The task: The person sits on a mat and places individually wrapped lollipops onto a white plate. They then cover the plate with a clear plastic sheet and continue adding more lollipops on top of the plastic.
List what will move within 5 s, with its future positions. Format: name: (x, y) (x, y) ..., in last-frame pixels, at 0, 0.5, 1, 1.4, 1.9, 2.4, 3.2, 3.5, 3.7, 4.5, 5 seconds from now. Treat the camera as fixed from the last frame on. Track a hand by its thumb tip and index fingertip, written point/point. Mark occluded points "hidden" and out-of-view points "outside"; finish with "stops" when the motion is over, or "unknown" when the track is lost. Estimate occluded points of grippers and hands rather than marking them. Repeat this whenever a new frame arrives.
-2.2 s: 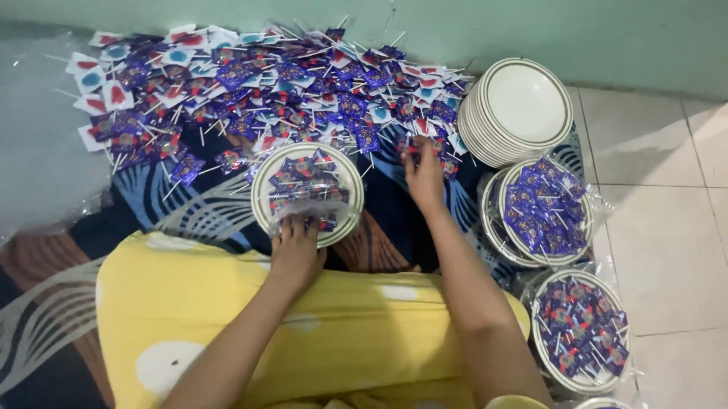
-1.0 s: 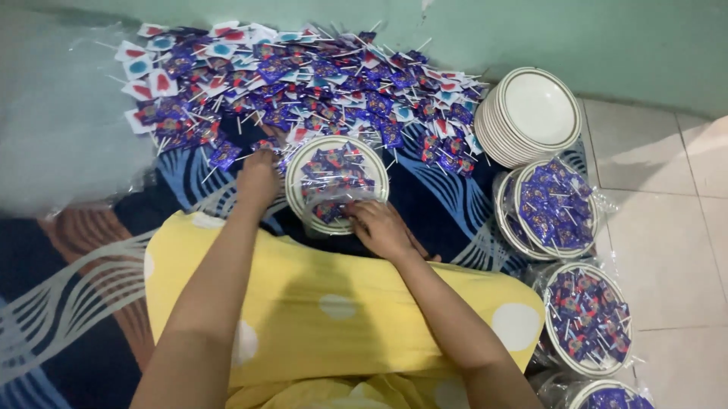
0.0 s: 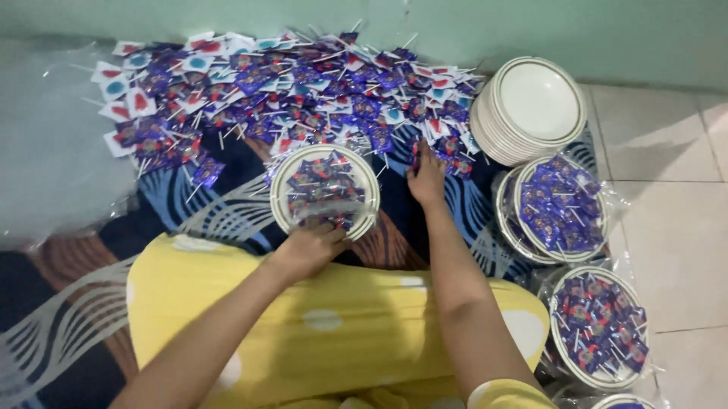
clear plastic wrap: (326, 198) (327, 199) (326, 197) (327, 196) (329, 199) (325, 202) (340, 205) stops
purple and red wrapped lollipop: (416, 153) (421, 173) (343, 228) (335, 238) (337, 223) (337, 223) hidden hidden hidden hidden hidden
purple and red wrapped lollipop: hidden hidden (418, 176) (418, 176) (418, 176) (417, 172) (339, 231) (336, 227) (337, 228) hidden hidden
purple and red wrapped lollipop: hidden hidden hidden hidden hidden hidden hidden hidden hidden (311, 125) (355, 224)
left hand: (338, 244)/(342, 245) (339, 237)/(340, 236) (322, 245)/(329, 235) (304, 226)/(305, 222) (267, 199)/(269, 192) (272, 201)/(267, 189) (269, 199)/(270, 187) (282, 186)/(284, 172) (300, 163)/(309, 145) (320, 137)/(319, 130) (352, 237)/(362, 233)
right hand: (407, 167)/(423, 139) (419, 169)/(424, 163) (351, 236)/(353, 224) (351, 236)/(349, 221) (332, 251)/(344, 218) (413, 189)/(409, 176) (346, 244)/(342, 234) (345, 239)/(343, 231) (344, 239)/(346, 234) (344, 234)/(338, 217) (447, 193)/(439, 192)

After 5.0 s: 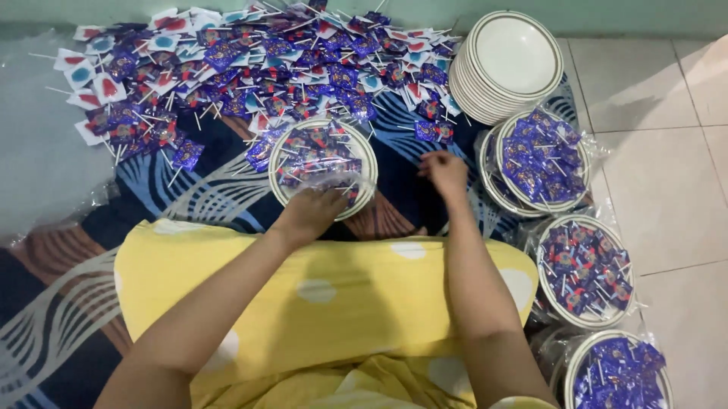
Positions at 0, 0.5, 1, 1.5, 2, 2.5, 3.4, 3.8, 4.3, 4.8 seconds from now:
purple and red wrapped lollipop: (444, 133) (445, 133) (440, 142) (333, 201) (321, 199) (334, 195) (329, 194) hidden hidden hidden
purple and red wrapped lollipop: hidden hidden hidden hidden hidden (265, 104) (298, 175) (316, 198) stops
blue lollipop in white-backed wrapper: hidden hidden hidden hidden hidden hidden (429, 107) (438, 150) (394, 178) (345, 202)
left hand: (336, 208)/(346, 202) (321, 208)/(323, 205) (311, 219)/(314, 208) (283, 188)/(284, 185) (276, 169)/(275, 163) (278, 116)/(276, 106) (305, 183)/(308, 171) (309, 205)/(314, 206) (330, 217)/(332, 218) (302, 202)/(301, 199)
right hand: (429, 158)/(421, 158) (440, 148)/(449, 130) (437, 154)/(443, 147) (340, 218)/(338, 209) (335, 212)/(330, 205) (349, 199)/(347, 195) (416, 132)/(423, 109) (437, 156)/(439, 148) (406, 176)/(405, 170) (358, 211)/(354, 203)

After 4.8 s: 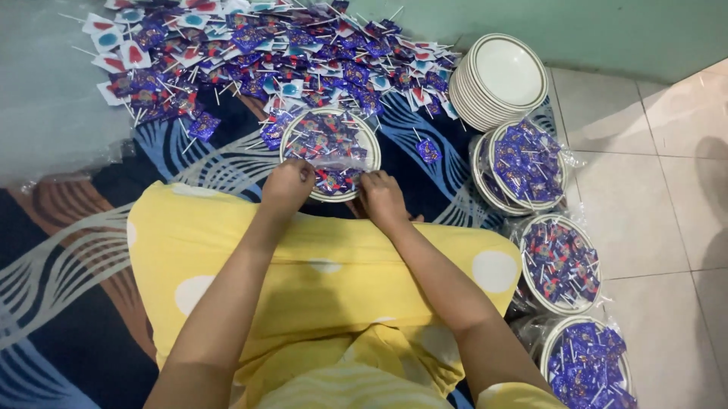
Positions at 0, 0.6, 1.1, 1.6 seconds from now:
left hand: (312, 175)/(311, 173) (307, 170)/(310, 168) (302, 160)/(304, 158) (291, 123)/(289, 117)
right hand: (362, 190)/(360, 181) (357, 189)/(354, 181) (352, 201)/(356, 185) (355, 192)/(356, 178)

